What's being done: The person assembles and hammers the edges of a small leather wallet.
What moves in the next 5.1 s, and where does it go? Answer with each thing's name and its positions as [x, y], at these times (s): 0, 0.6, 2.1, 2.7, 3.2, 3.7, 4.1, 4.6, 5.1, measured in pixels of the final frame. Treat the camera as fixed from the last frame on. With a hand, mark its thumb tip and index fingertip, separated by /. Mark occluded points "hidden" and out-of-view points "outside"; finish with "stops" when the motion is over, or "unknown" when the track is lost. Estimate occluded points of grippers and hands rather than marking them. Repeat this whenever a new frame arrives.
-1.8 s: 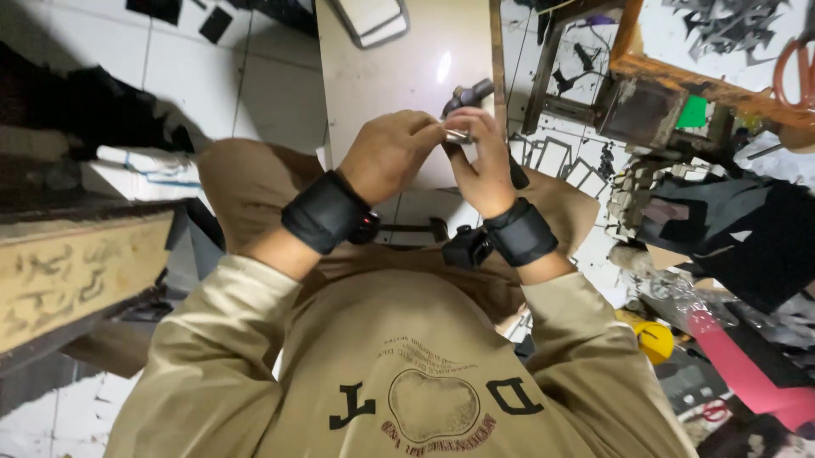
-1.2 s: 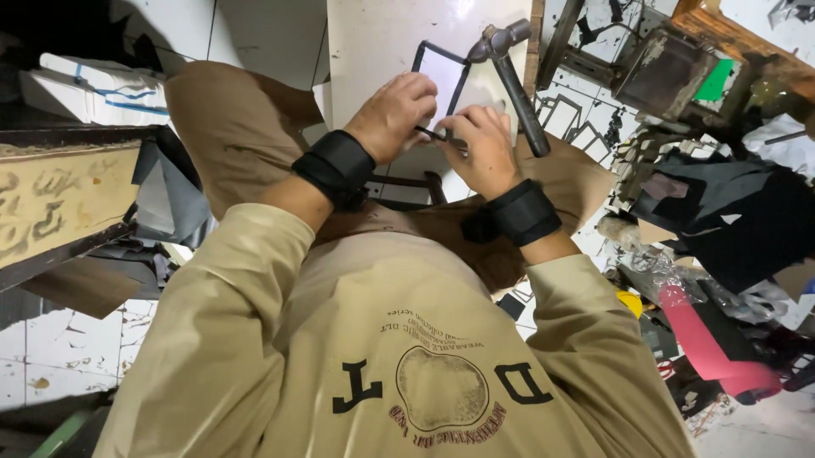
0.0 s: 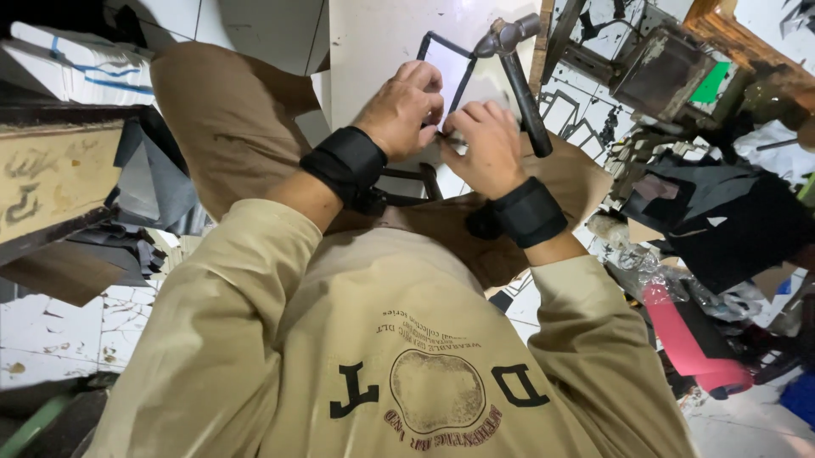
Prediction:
ball-peen hammer with dark handle: [514, 66] [514, 66] [514, 66] [514, 66] [514, 66] [514, 66] [514, 66] [519, 63] [445, 140]
left hand: [429, 128]/[427, 122] [429, 135]/[435, 125] [423, 119]/[426, 106] [415, 123]/[415, 106] [415, 125]/[420, 104] [416, 130]/[416, 111] [423, 129]/[418, 110] [419, 124]/[414, 104] [405, 107]/[416, 104]
right hand: [446, 144]/[449, 133] [449, 136]/[450, 134] [428, 137]/[442, 135] [435, 136]/[432, 132] [437, 142]/[433, 130] [441, 135]/[433, 131] [440, 128]/[455, 102] [514, 77]/[529, 59] [442, 147]/[457, 133]

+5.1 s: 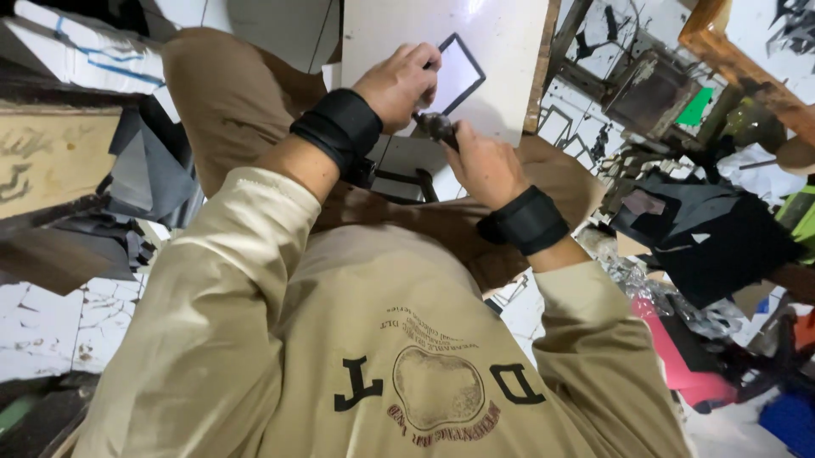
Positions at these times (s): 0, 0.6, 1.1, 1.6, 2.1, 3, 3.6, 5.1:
black leather card wallet: [446, 79] [443, 111] [472, 71] [461, 73] [460, 75] [462, 68] [429, 80] [441, 70]
ball-peen hammer with dark handle: [450, 139] [500, 123] [555, 79] [521, 34] [515, 71] [505, 115] [525, 96] [479, 119]
left hand: [411, 106]/[423, 102] [404, 131]/[423, 115] [490, 43]/[498, 26] [447, 93]/[457, 67] [448, 86]/[463, 55] [454, 62]/[451, 69] [436, 92]/[435, 43] [427, 91]/[444, 50]
right hand: [446, 146]/[462, 133] [478, 130]/[492, 120] [541, 95]/[545, 74] [517, 57]/[527, 21] [514, 89]/[522, 60] [498, 131]/[499, 106] [518, 117]/[523, 88] [477, 126]/[477, 107]

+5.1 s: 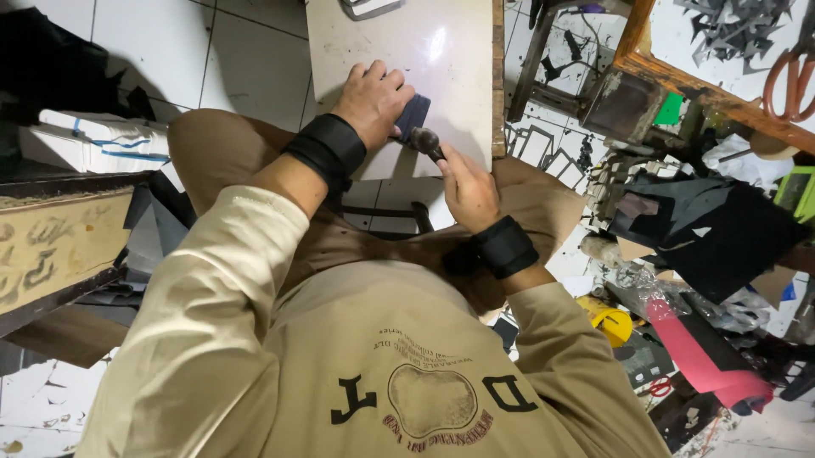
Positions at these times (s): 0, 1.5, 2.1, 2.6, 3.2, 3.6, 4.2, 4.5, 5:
black leather card wallet: [405, 113] [436, 133] [422, 122] stops
ball-peen hammer with dark handle: [437, 155] [501, 136] [459, 88] [452, 90] [468, 140] [466, 165] [428, 176] [423, 163] [470, 111]
left hand: [396, 133]/[405, 97] [415, 120]/[408, 127] [412, 169]/[427, 131] [410, 172]/[425, 131] [410, 170]/[424, 132] [405, 160]/[422, 128] [392, 118]/[399, 99] [397, 118]/[396, 90] [400, 119]/[392, 83]
right hand: [442, 160]/[439, 143] [502, 143]/[499, 131] [465, 103]/[471, 76] [456, 107]/[457, 82] [472, 151]/[475, 127] [472, 175]/[472, 154] [436, 185]/[433, 159] [429, 174]/[425, 151] [471, 127]/[477, 101]

